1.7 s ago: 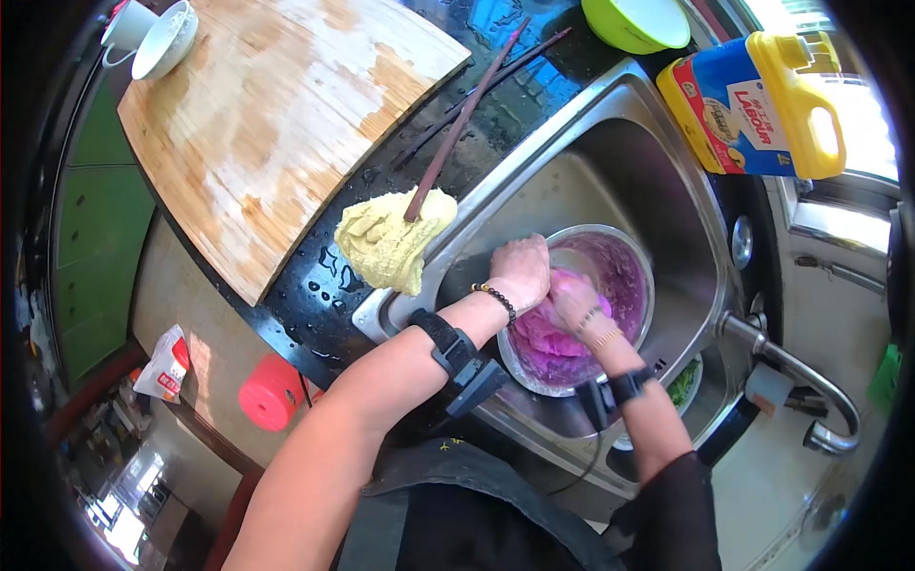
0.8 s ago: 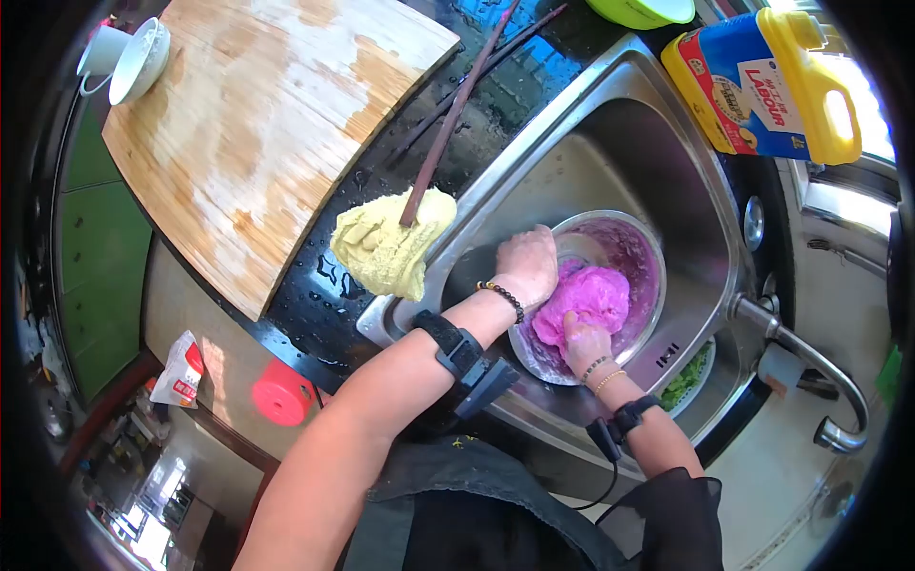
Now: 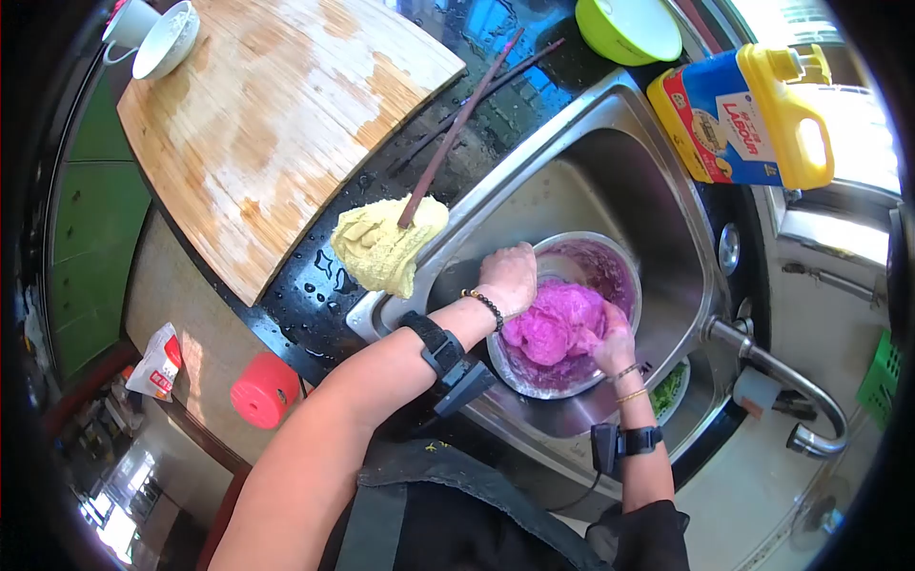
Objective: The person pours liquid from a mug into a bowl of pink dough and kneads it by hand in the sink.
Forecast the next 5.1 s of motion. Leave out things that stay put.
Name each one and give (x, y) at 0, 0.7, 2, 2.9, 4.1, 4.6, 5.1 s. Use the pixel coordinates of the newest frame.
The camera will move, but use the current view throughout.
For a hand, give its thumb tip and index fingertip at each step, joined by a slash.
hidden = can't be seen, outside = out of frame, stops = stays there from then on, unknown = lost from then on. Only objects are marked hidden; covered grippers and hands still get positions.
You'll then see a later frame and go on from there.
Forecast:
pink dough: (555, 323) (536, 341) (539, 333) (548, 338) (561, 329) (570, 332) (568, 318)
right hand: (579, 329)/(592, 304) (532, 368)/(547, 362) (537, 276)/(542, 271) (532, 358)/(545, 361) (496, 307)/(495, 302) (562, 372)/(565, 376) (524, 330)/(525, 334)

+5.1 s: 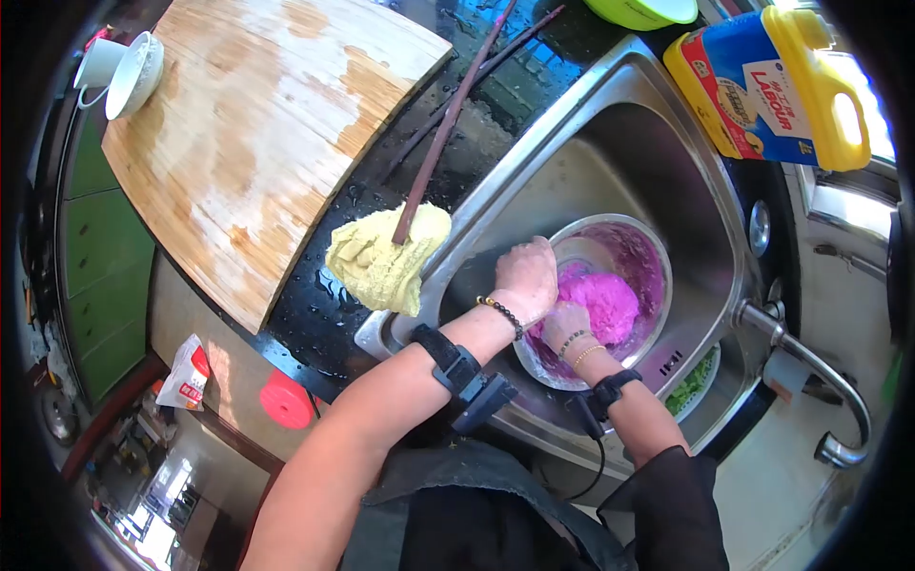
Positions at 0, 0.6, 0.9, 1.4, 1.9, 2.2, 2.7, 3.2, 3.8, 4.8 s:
pink dough: (593, 307) (578, 313) (558, 321) (568, 329) (577, 310) (580, 306) (561, 321) (572, 322) (586, 323) (593, 299)
right hand: (548, 323)/(550, 326) (591, 314)/(620, 288) (548, 335)/(564, 299) (566, 368)/(580, 361) (557, 330)/(557, 334) (558, 323)/(559, 324) (580, 303)/(580, 297) (577, 377)/(573, 356) (542, 344)/(542, 321) (560, 310)/(567, 311)

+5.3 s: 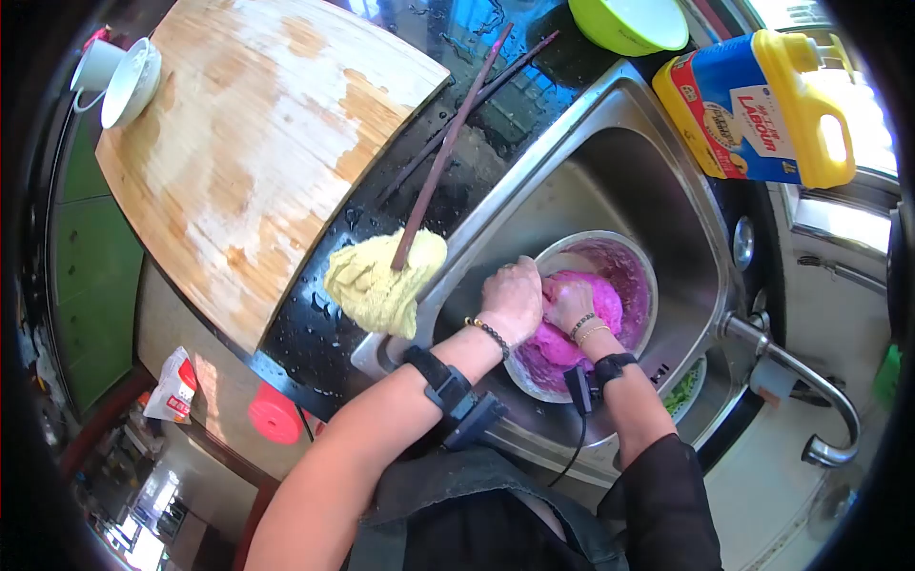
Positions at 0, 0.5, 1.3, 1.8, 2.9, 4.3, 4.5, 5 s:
pink dough: (575, 317) (564, 323) (560, 336) (555, 337) (563, 355) (555, 335) (559, 340) (575, 346)
right hand: (540, 295)/(548, 295) (574, 319)/(602, 298) (547, 366)/(545, 353) (549, 331)/(556, 319) (575, 379)/(585, 369) (562, 337)/(563, 328) (522, 314)/(522, 302) (590, 387)/(600, 381)

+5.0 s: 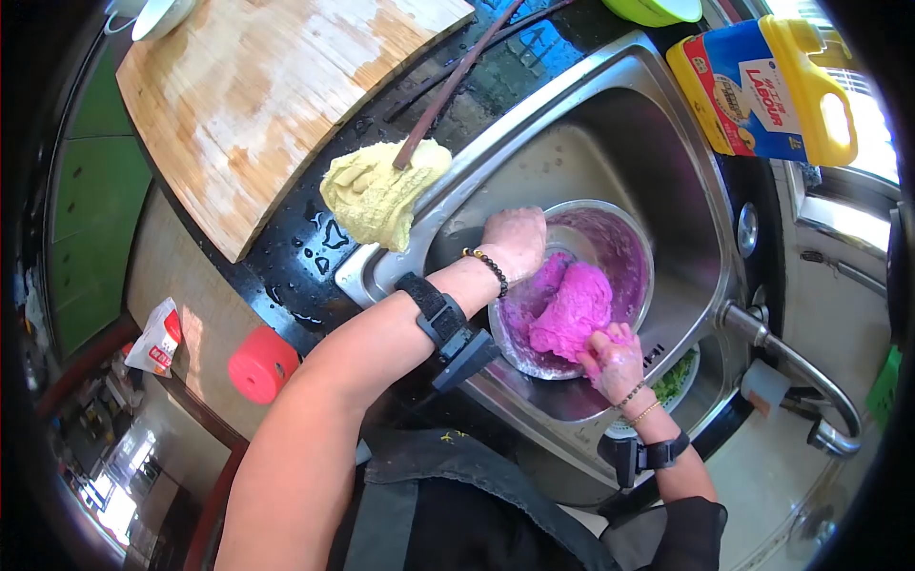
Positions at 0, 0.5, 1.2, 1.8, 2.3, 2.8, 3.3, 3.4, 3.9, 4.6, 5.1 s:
pink dough: (570, 310) (563, 294) (557, 295) (556, 301) (551, 311) (568, 292) (558, 291) (553, 290) (554, 298) (561, 303) (570, 296)
right hand: (583, 355)/(594, 350) (549, 315)/(551, 302) (586, 281)/(602, 270) (570, 319)/(588, 293) (540, 339)/(557, 340) (530, 286)/(531, 290) (533, 304)/(541, 288) (569, 278)/(577, 256) (540, 309)/(543, 291) (555, 331)/(559, 334) (540, 285)/(542, 287)

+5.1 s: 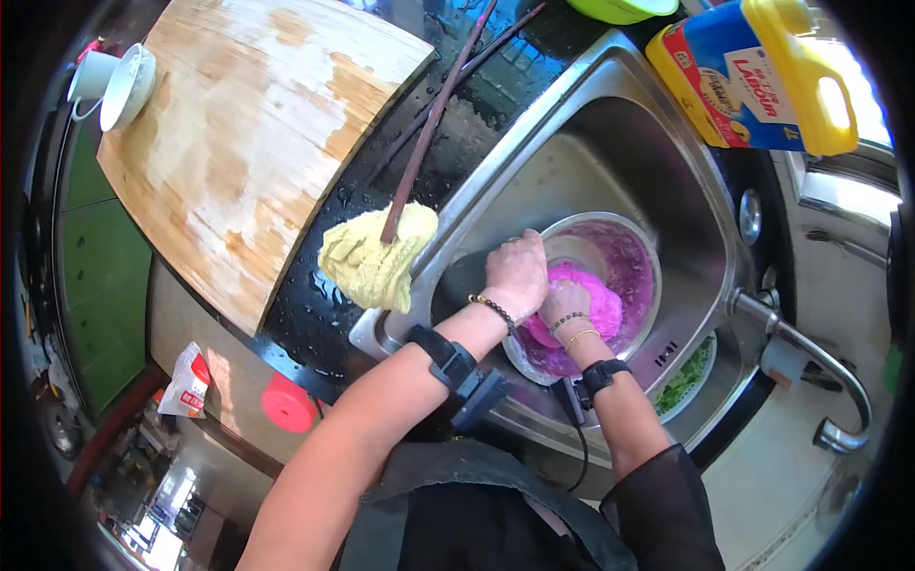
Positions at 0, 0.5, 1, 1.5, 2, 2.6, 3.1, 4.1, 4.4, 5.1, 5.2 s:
pink dough: (579, 305) (567, 312) (549, 312) (562, 308) (571, 303) (557, 312) (563, 314) (555, 303) (548, 294) (556, 305) (555, 304)
right hand: (549, 299)/(551, 300) (582, 310)/(612, 299) (543, 320)/(550, 305) (545, 337)/(548, 334) (550, 325)/(550, 326) (589, 311)/(589, 306) (554, 354)/(551, 336) (549, 307)/(550, 306) (560, 270)/(559, 269) (556, 341)/(556, 338) (547, 343)/(547, 339)

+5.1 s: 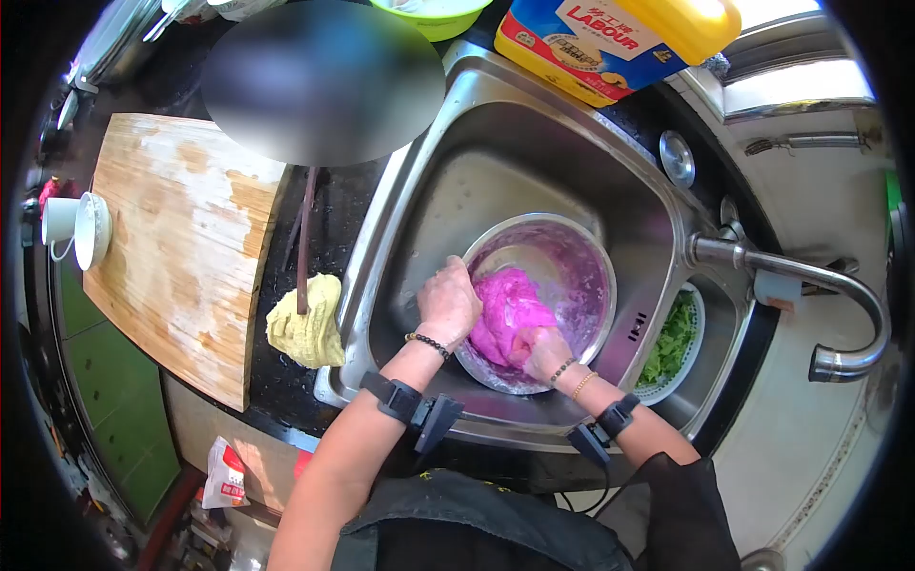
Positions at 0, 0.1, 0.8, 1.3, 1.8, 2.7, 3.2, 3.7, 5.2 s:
pink dough: (508, 315) (510, 314) (511, 313) (514, 331) (527, 327) (518, 317) (515, 319) (510, 342) (528, 315)
steel mixing bowl: (533, 303) (532, 302) (530, 307) (529, 312) (533, 309) (514, 308) stops
right hand: (517, 349)/(517, 346) (512, 353)/(513, 349) (522, 344)/(519, 338) (516, 299)/(518, 290) (559, 299)/(558, 282) (513, 338)/(515, 340) (516, 323)/(518, 308) (476, 296)/(472, 276) (486, 318)/(492, 316)

